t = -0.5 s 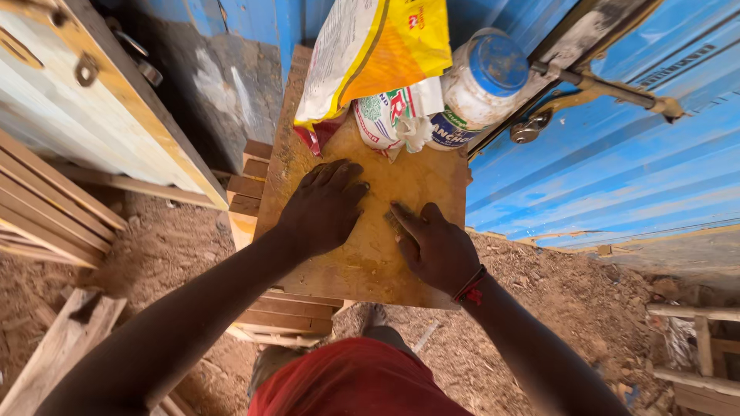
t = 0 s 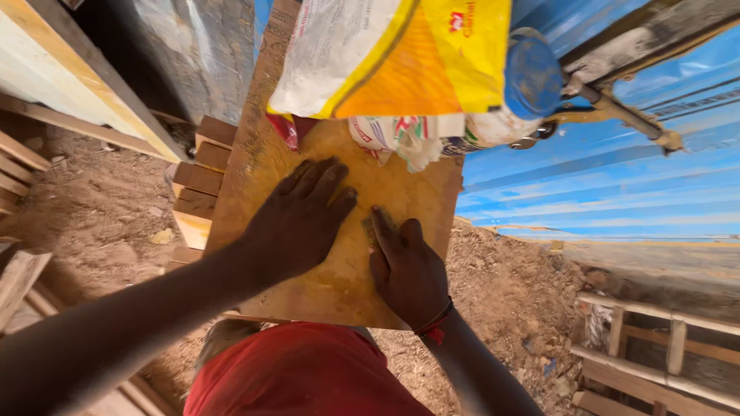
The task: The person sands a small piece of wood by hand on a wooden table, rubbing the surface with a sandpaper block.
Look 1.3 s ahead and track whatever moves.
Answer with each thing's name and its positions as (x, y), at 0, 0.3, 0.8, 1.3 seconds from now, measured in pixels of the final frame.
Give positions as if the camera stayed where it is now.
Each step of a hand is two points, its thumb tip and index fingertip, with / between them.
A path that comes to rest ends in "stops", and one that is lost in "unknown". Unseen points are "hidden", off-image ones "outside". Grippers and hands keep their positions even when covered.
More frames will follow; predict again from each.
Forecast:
small sandpaper block: (372, 231) (375, 228) (362, 199) (369, 239)
right hand: (374, 252)/(376, 209) (377, 250)/(381, 207) (363, 216)/(369, 173) (369, 261)/(373, 216)

